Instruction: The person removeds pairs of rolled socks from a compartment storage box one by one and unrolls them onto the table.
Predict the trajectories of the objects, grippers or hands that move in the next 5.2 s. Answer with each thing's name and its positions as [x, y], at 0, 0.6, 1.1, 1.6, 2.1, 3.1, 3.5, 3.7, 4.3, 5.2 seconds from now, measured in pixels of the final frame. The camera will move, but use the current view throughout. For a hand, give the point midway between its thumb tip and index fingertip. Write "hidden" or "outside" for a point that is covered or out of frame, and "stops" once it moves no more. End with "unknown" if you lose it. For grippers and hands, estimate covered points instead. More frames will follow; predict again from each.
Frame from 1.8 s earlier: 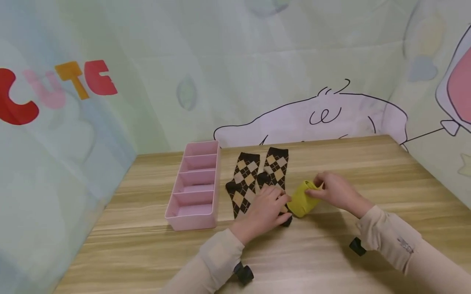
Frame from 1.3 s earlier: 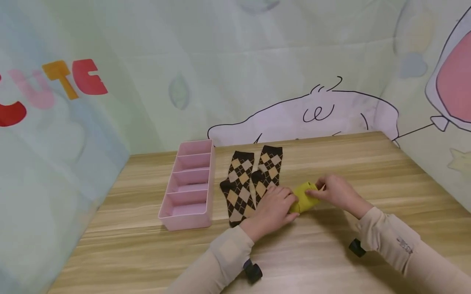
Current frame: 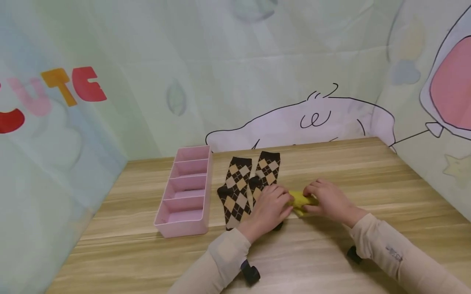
left hand: [283, 203] [284, 220] stops
right hand: [294, 202] [293, 203] [291, 191] [292, 191] [289, 196] [290, 183] [290, 178] [290, 174] [293, 174] [290, 176]

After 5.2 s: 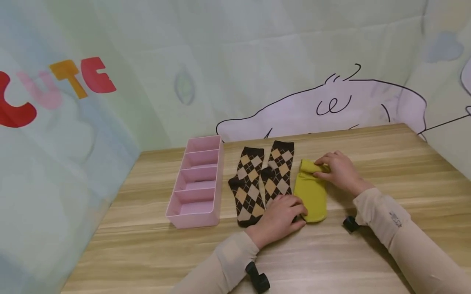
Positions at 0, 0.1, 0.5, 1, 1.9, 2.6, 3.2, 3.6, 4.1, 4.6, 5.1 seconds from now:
right hand: [305, 168] [305, 168] [306, 164] [306, 158] [306, 158] [305, 159] [306, 152] [305, 149] [305, 150] stops

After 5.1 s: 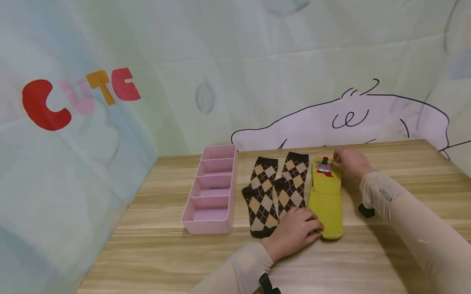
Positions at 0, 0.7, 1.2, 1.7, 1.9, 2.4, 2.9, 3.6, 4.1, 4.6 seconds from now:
yellow sock with bear design: [326, 198] [326, 196] [326, 193] [327, 192] [327, 191] [329, 190] [331, 186] [352, 191] [364, 199] [363, 204]
left hand: [312, 230] [311, 226] [311, 224] [310, 224] [310, 223] [310, 222] [312, 220] [334, 229] [348, 237] [352, 242]
right hand: [323, 162] [325, 161] [326, 157] [329, 155] [331, 153] [333, 150] [339, 145] [354, 146] [359, 152] [355, 161]

